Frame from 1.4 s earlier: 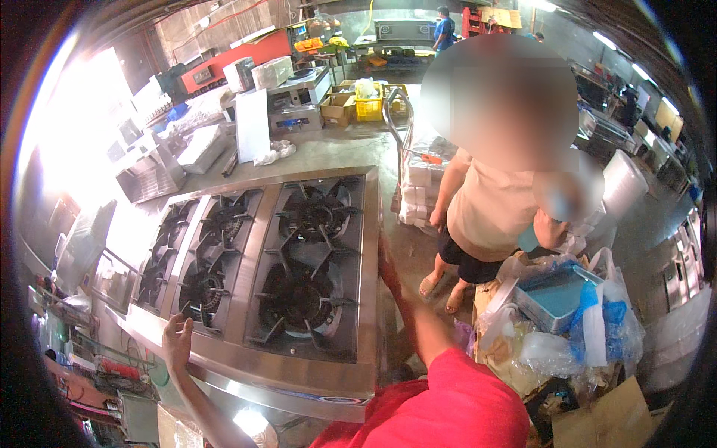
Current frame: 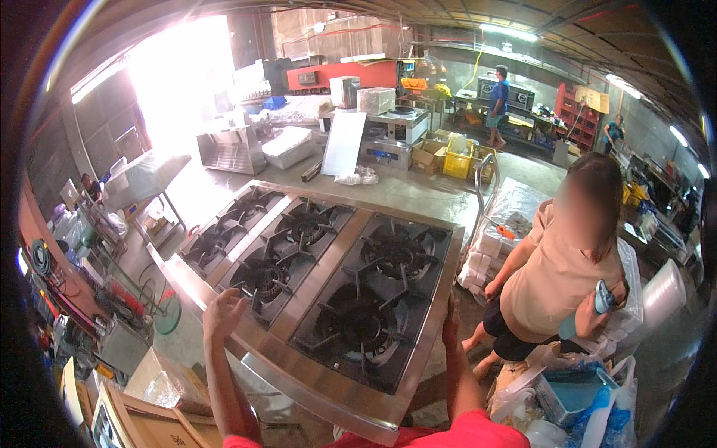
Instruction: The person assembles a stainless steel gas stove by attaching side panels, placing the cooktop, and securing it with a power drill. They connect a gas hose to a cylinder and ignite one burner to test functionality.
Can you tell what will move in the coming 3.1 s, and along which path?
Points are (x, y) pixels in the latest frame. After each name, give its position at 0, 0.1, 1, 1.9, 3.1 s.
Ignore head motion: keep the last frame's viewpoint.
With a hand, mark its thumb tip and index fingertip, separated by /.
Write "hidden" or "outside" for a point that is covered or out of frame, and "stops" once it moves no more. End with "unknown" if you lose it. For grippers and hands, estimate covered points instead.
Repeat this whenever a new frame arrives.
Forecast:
left hand: (245, 302)/(237, 293) (246, 302)/(238, 293) (236, 289)/(230, 287) (289, 447)/(284, 430) unknown
right hand: (453, 299)/(447, 288) (454, 293)/(450, 282) (429, 397)/(427, 397) outside outside

